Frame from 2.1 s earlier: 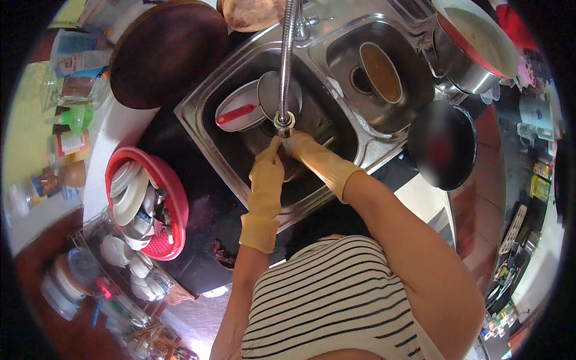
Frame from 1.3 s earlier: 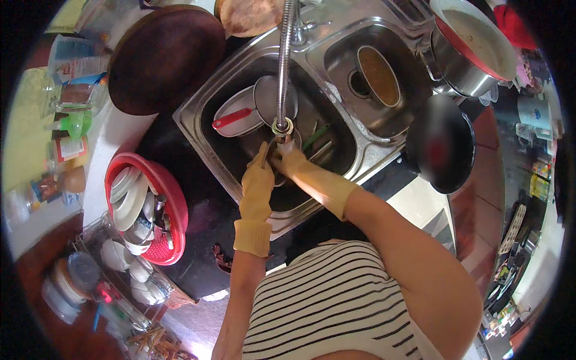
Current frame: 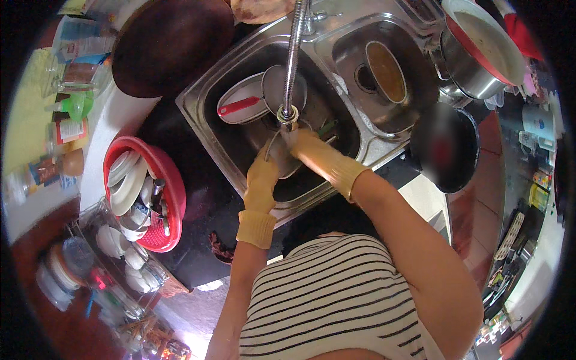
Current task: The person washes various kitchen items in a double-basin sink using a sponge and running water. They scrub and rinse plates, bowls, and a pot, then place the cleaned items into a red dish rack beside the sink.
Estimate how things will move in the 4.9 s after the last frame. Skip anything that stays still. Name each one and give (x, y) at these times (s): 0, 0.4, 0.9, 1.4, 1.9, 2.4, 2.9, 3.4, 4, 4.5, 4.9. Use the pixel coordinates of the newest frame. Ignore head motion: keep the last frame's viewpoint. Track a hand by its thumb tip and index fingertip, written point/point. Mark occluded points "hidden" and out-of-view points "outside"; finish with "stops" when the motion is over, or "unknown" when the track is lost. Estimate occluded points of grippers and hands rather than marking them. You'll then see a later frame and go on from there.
oval metal pan: (286, 153) (300, 144) (304, 144) (302, 146) (313, 138) (310, 139) (312, 135) (312, 127) (307, 136) (303, 146) (312, 138)
green and red sponge: hidden hidden (289, 156) hidden hidden hidden hidden hidden hidden (311, 131) hidden
left hand: (269, 156)/(269, 142) (275, 155)/(274, 137) (278, 158)/(281, 138) (284, 142)/(289, 130) (295, 129)/(297, 122) (296, 127)/(292, 131) (294, 121)/(293, 120) (294, 138)/(285, 119) (294, 138)/(285, 137) (288, 134)/(284, 133) (289, 134)/(289, 132)
right hand: (289, 143)/(288, 138) (283, 159)/(277, 152) (288, 155)/(285, 147) (302, 148)/(301, 145) (304, 159)/(303, 148) (294, 169)/(290, 160) (305, 165)/(302, 156) (296, 155)/(297, 153) (289, 169)/(287, 155) (309, 162)/(307, 151) (312, 169)/(309, 161)

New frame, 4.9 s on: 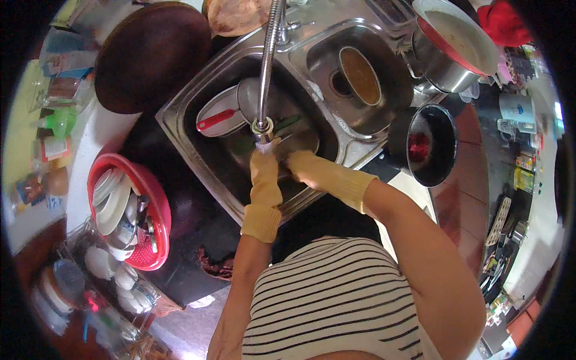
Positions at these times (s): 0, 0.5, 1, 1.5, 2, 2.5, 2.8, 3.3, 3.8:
oval metal pan: (293, 147) (292, 147) (290, 154) (283, 158) (289, 146) (293, 145) (302, 149) (294, 155) (296, 149)
green and red sponge: hidden hidden hidden hidden hidden hidden hidden (315, 134) (295, 136)
left hand: (271, 144)/(271, 142) (269, 140)/(269, 148) (278, 134)/(272, 139) (280, 122)/(280, 113) (268, 149)/(272, 154) (267, 155)/(274, 158) (289, 140)/(272, 159) (280, 150)/(268, 157) (280, 150)/(271, 157)
right hand: (295, 177)/(291, 170) (282, 179)/(273, 170) (285, 167)/(284, 156) (297, 171)/(295, 162) (284, 184)/(279, 179) (276, 183)/(272, 176) (305, 174)/(303, 170) (310, 158)/(309, 157) (285, 137)/(287, 135)

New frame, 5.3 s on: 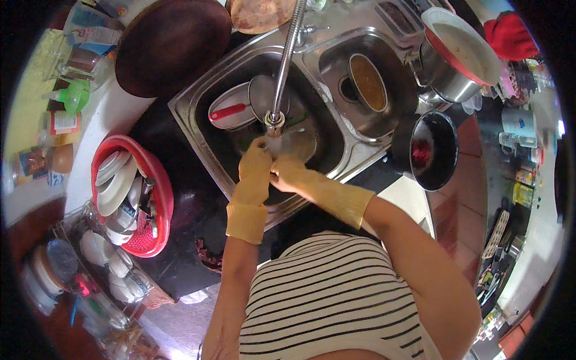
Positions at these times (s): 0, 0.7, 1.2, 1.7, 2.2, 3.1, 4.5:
oval metal pan: (293, 147) (293, 128) (304, 139) (297, 143) (305, 145) (273, 161) (288, 155)
green and red sponge: (275, 172) hidden hidden (276, 167) (290, 154) (317, 131) (337, 121)
left hand: (266, 149)/(266, 141) (283, 140)/(287, 137) (283, 141)/(289, 145) (283, 136)/(274, 143) (284, 139)/(276, 139) (246, 175)/(251, 173) (257, 173)/(249, 165)
right hand: (272, 178)/(273, 169) (277, 157)/(271, 152) (280, 154)/(279, 154) (265, 169)/(263, 161) (296, 172)/(288, 167) (309, 133)/(315, 135) (324, 126)/(326, 128)

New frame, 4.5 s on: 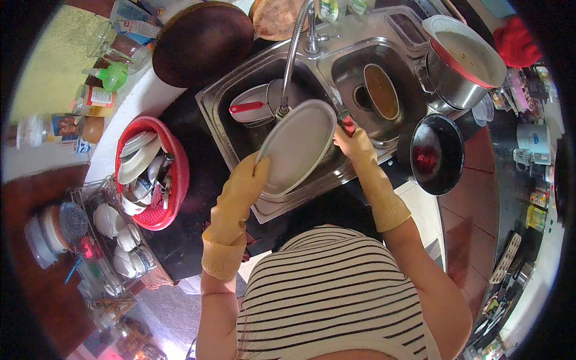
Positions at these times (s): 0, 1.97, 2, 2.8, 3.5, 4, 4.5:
oval metal pan: (295, 148) (293, 143) (298, 141) (257, 146) (249, 83) (257, 87) (258, 88)
green and red sponge: (347, 123) hidden hidden (296, 155) (300, 153) (295, 124) (300, 125)
left hand: (265, 160)/(260, 155) (273, 145)/(272, 139) (275, 145)/(274, 138) (253, 151)/(247, 135) (237, 72)/(236, 64) (244, 73)/(237, 73) (247, 76)/(231, 59)
right hand: (334, 127)/(336, 130) (273, 162)/(273, 158) (273, 160)/(271, 156) (298, 162)/(302, 158) (297, 160)/(303, 155) (293, 128)/(296, 130) (295, 129)/(298, 128)

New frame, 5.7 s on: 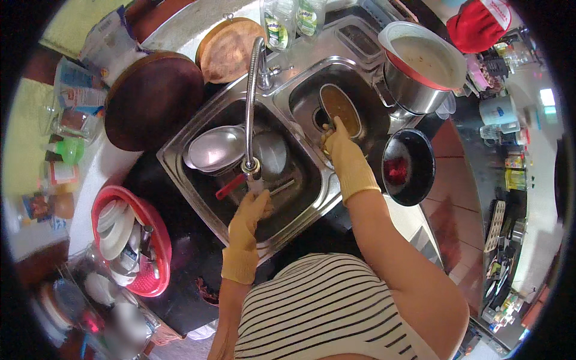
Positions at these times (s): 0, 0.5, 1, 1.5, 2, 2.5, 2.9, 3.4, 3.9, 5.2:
oval metal pan with brown residue: (340, 111) (348, 114) (341, 106) (321, 142) (303, 177) (261, 197) (261, 199) (267, 200) (272, 190) (267, 207)
mesh strainer with red handle: (266, 157) (276, 157) (269, 172) (239, 189) (243, 141) (246, 133) (270, 150) stops
green and red sponge: (328, 131) (342, 130) (346, 128) (340, 164) (328, 190) (285, 194) (284, 195) (287, 182) hidden hidden
left hand: (268, 192)/(267, 192) (258, 188)/(249, 182) (250, 199)/(243, 197) (220, 208)/(212, 207) (225, 158)/(218, 156) (222, 160)/(219, 154) (241, 201)/(233, 192) (251, 201)/(244, 191) (254, 193)/(253, 188) (253, 200)/(252, 191)
right hand: (337, 118)/(332, 124) (351, 129)/(348, 126) (353, 122)/(351, 124) (342, 152)/(339, 155) (327, 175)/(325, 179) (287, 194)/(283, 187) (282, 197)/(278, 194) (280, 173)/(287, 173) (253, 213)/(255, 210) (263, 196)/(265, 195)

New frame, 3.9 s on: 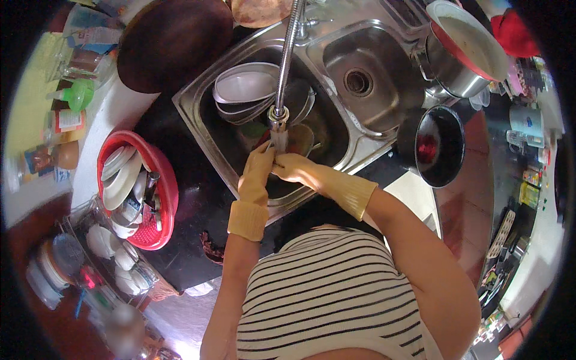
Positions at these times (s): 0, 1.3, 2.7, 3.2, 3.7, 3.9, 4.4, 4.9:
oval metal pan with brown residue: (293, 146) (287, 163) (298, 150) (302, 148) (301, 146) (302, 151) (302, 149) (300, 154)
left hand: (274, 147)/(273, 142) (271, 155)/(272, 145) (276, 160)/(275, 152) (280, 157)/(278, 153) (280, 157)/(277, 147) (283, 158)/(281, 147) stops
right hand: (270, 168)/(272, 166) (281, 152)/(284, 152) (287, 166)/(286, 161) (285, 171)/(284, 162) (288, 168)/(288, 163) (294, 154)/(297, 147) (299, 167)/(291, 160) (304, 159)/(300, 157)

